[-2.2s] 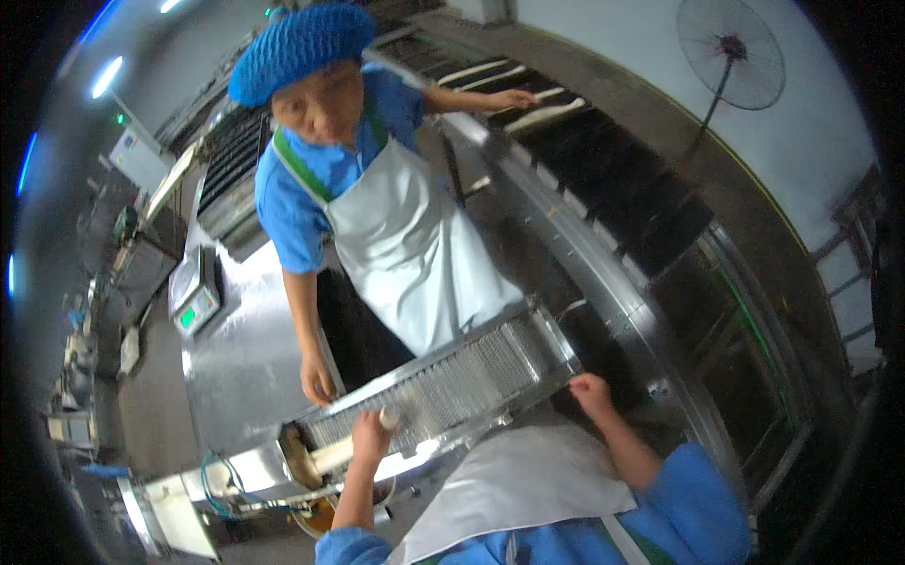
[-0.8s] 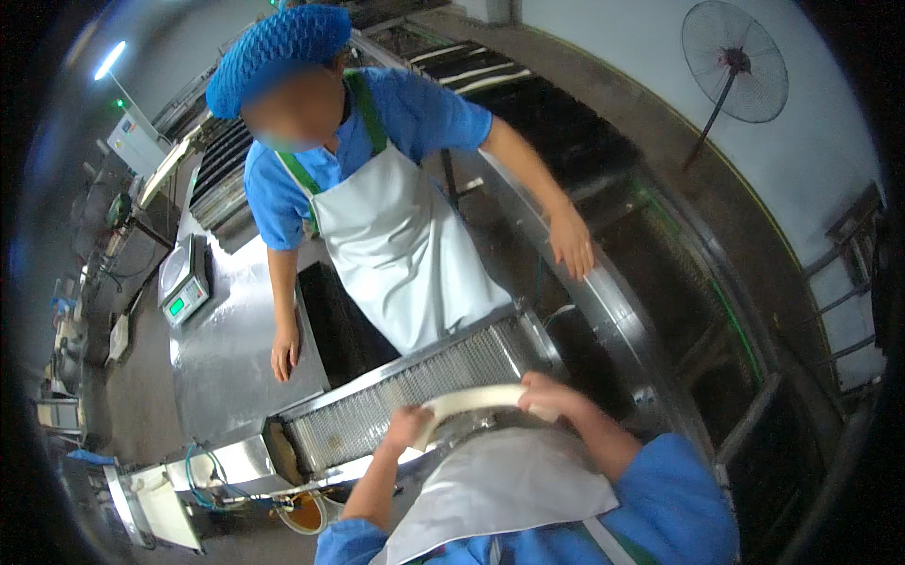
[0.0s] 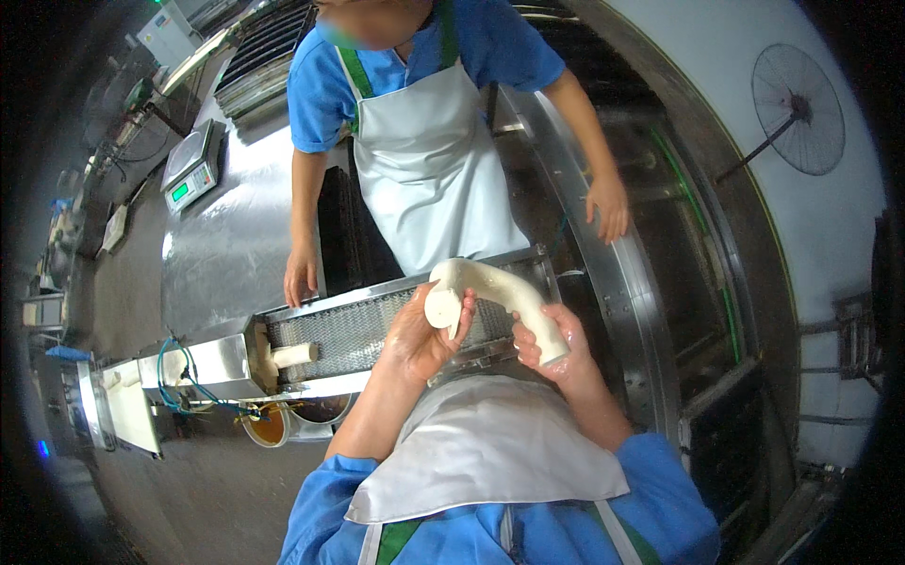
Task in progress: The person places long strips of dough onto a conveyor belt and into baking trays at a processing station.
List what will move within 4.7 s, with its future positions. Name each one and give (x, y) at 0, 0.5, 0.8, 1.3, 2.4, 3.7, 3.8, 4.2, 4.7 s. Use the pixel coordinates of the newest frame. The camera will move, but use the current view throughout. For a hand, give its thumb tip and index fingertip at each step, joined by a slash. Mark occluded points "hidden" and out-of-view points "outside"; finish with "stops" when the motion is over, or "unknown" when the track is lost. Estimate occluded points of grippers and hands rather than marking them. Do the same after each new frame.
long white dough roll: (488, 280) (484, 278) (485, 279) (488, 274) (489, 325) (564, 304) (607, 312) (756, 365) (727, 364)
left hand: (433, 279)/(462, 283) (442, 279)/(468, 283) (449, 278)/(470, 285) (466, 289)/(478, 292) (500, 339)/(499, 285) (514, 336)/(509, 280) (464, 329)/(460, 298) (414, 353)/(415, 336) (420, 360)/(422, 344)
right hand: (548, 307)/(519, 317) (545, 308)/(514, 317) (542, 309)/(513, 320) (532, 328)/(509, 324) (468, 348)/(474, 303) (541, 317)/(565, 289) (580, 318)/(608, 295) (790, 332)/(791, 328) (702, 354)/(719, 355)

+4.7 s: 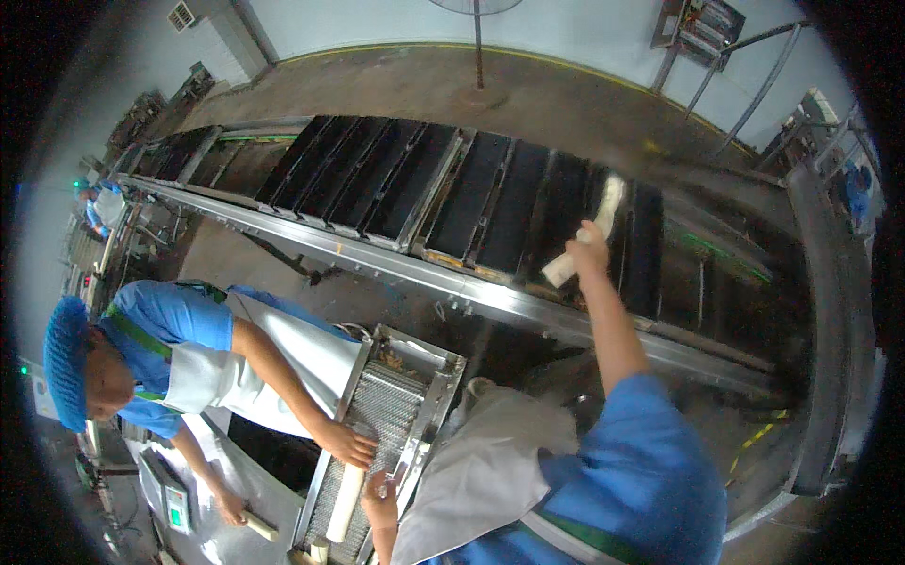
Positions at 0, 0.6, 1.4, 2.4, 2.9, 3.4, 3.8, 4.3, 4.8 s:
long white dough roll: (591, 237) (547, 207) (419, 187) stops
long white dough roll: hidden (326, 544) (335, 519) (283, 480) (261, 515) (251, 552) outside (242, 544) (227, 529)
left hand: (392, 484)/(382, 473) (401, 499)/(391, 493) (359, 529)/(334, 521) (336, 509)/(324, 484) (352, 500)/(337, 473) (308, 515)/(303, 492) (278, 564)/(272, 545) (278, 528)/(286, 530) (346, 538)/(321, 538)
right hand: (573, 243)/(589, 222) (532, 235)/(538, 212) (493, 290)/(489, 257) (399, 439)/(383, 424) (365, 464)/(346, 444) (333, 509)/(298, 483) (410, 463)/(401, 455) (443, 425)/(439, 420) (435, 415)/(431, 408)

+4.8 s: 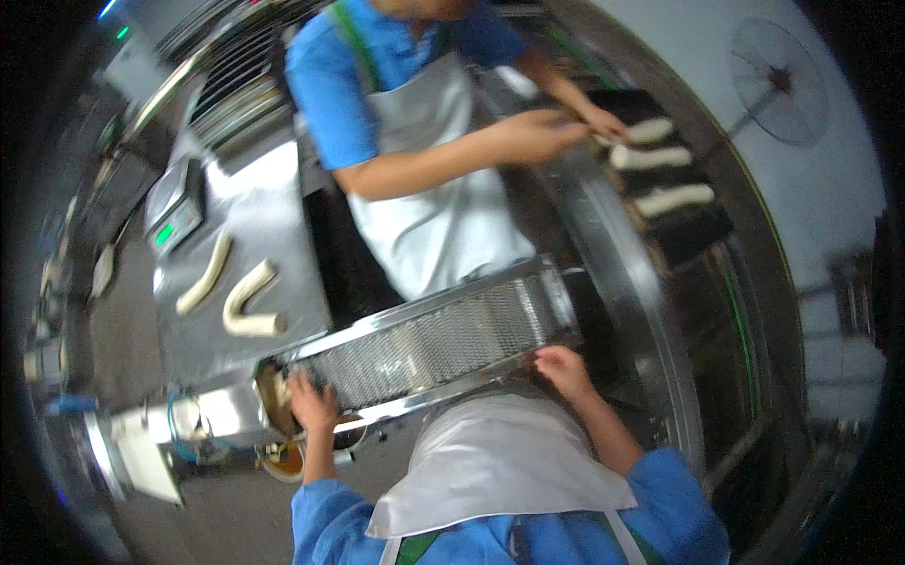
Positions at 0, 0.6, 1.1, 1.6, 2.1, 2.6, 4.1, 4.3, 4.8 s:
long white dough roll: hidden (312, 397) (486, 365) (665, 279) (686, 241) (692, 237) (673, 222) (675, 210) (676, 201)
long white dough roll: hidden hidden hidden hidden hidden (296, 400) (337, 426) (343, 434) (348, 409)
left hand: (326, 389)/(303, 370) (334, 394)/(327, 384) (557, 377)/(555, 353) (547, 380)/(553, 353) (458, 397)/(452, 389) (462, 410)/(456, 402) (341, 418)/(323, 408) (341, 415)/(319, 408) (341, 400)/(314, 392)
right hand: (539, 363)/(539, 354) (554, 362)/(553, 353) (540, 383)/(518, 361) (681, 272)/(692, 227) (680, 229)/(674, 229) (679, 223)/(688, 226) (705, 201)/(696, 201) (700, 202)/(701, 190) (670, 190)/(687, 178)

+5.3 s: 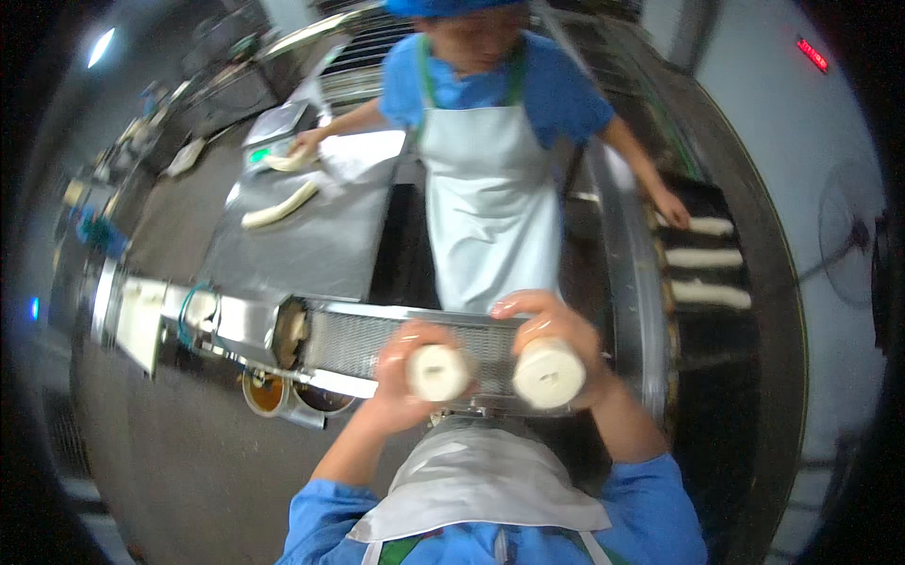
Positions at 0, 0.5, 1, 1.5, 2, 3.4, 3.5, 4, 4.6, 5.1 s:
long white dough roll: (549, 373) (376, 316) (216, 200) (242, 244) stops
long white dough roll: (437, 373) (341, 341) (222, 230) (224, 265) stops
long white dough roll: hidden (287, 331) (287, 331) (329, 334) (361, 347) (488, 369) (511, 387) (547, 379) (302, 272) (250, 206)
long white dough roll: hidden hidden hidden hidden hidden (341, 343) (341, 343) (341, 343) (341, 343) (413, 353)
left hand: (462, 388)/(440, 348) (363, 345)/(341, 313) (208, 192)/(196, 186) (348, 324)/(345, 306) (414, 374)/(419, 351) (485, 378)/(476, 380) (510, 407)/(508, 398) (492, 408)/(497, 385) (297, 246)/(304, 248) (391, 343)/(385, 329)
right hand: (513, 380)/(520, 345) (343, 358)/(322, 295) (479, 371)/(485, 351) (505, 387)/(508, 379) (496, 393)/(496, 384) (527, 387)/(510, 388) (549, 374)/(529, 365) (582, 365)/(621, 318) (549, 393)/(550, 386) (504, 357)/(510, 335)

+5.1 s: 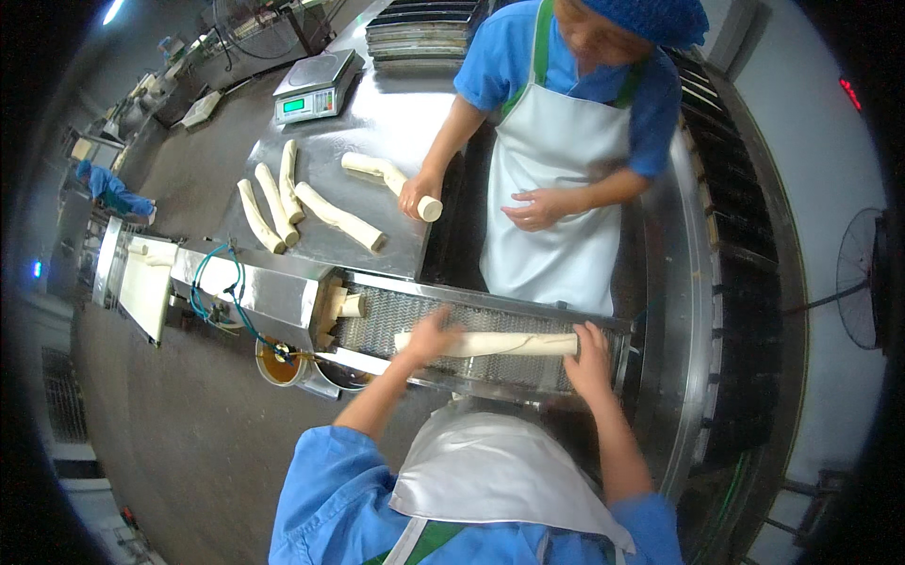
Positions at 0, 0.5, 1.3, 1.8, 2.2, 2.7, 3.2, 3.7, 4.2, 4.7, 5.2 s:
long white dough roll: (488, 343) (534, 360) (550, 365) (376, 292) (300, 203) (332, 204) stops
long white dough roll: (349, 305) (349, 305) (349, 305) (349, 305) (349, 305) (509, 346) (533, 360) (533, 352) (525, 357) (460, 354) (501, 371)
long white dough roll: hidden hidden hidden hidden hidden (386, 313) (386, 313) (386, 313) (386, 313) (386, 313) (492, 340)
left hand: (454, 325)/(446, 309) (466, 373)/(469, 352) (503, 398)/(499, 367) (400, 326)/(397, 298) (310, 188)/(300, 184) (453, 364)/(456, 331) (484, 373)/(479, 352) (520, 377)/(512, 353) (499, 376)/(489, 354) (388, 344)/(381, 335) (448, 376)/(467, 355)
right hand: (571, 354)/(580, 332) (590, 374)/(597, 360) (589, 386)/(608, 353) (536, 345)/(535, 325) (554, 373)/(558, 356) (562, 361)/(571, 328) (577, 376)/(593, 351) (569, 384)/(588, 360) (570, 385)/(587, 361) (544, 377)/(557, 359) (564, 372)/(541, 360)

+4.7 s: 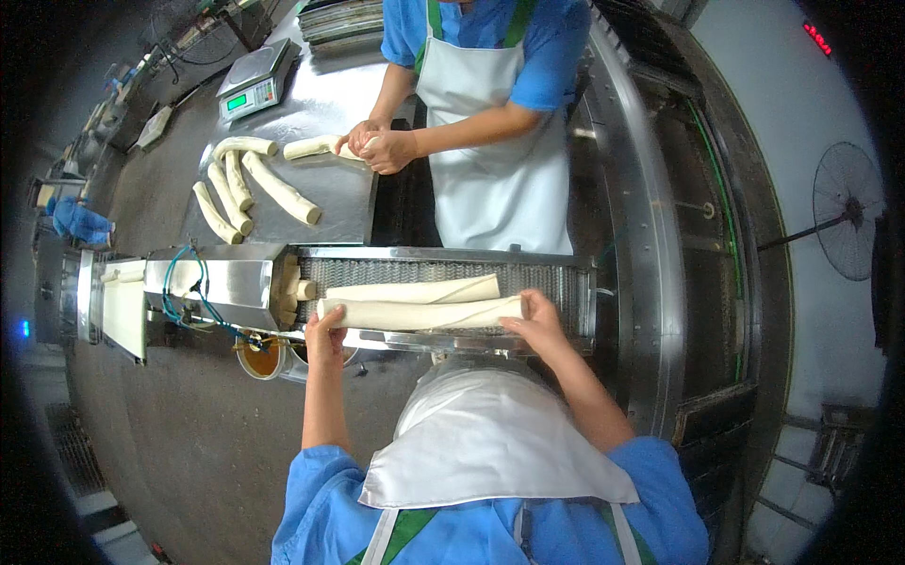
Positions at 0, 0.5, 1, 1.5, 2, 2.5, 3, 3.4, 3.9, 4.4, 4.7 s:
long white dough roll: (420, 314) (460, 324) (495, 327) (500, 328) (491, 297) (563, 344) (732, 447) (726, 419) (736, 382) (727, 341) (729, 317)
long white dough roll: (413, 291) (451, 297) (491, 297) (502, 305) (501, 273) (601, 336) (805, 444) (778, 380) (787, 327) stops
long white dough roll: (303, 290) (303, 290) (303, 290) (303, 290) (303, 290) (303, 290) (472, 303) (519, 305) (563, 306) (613, 316) (579, 315)
left hand: (343, 311)/(336, 304) (409, 336)/(423, 312) (443, 339)/(446, 319) (442, 296)/(469, 305) (417, 268)/(449, 269) (515, 302)/(512, 309) (744, 377)/(749, 355) (454, 319)/(465, 288) (475, 325)/(474, 305) (535, 327)/(532, 321) (519, 340)/(519, 328)
right hand: (502, 322)/(513, 303) (526, 317)/(499, 307) (554, 332)/(538, 315) (582, 323)/(544, 327) (562, 306)/(520, 308) (589, 379)/(569, 368) (707, 466)/(712, 441) (711, 384)/(712, 381) (724, 376)/(725, 381) (704, 334)/(711, 340) (723, 322)/(717, 315)

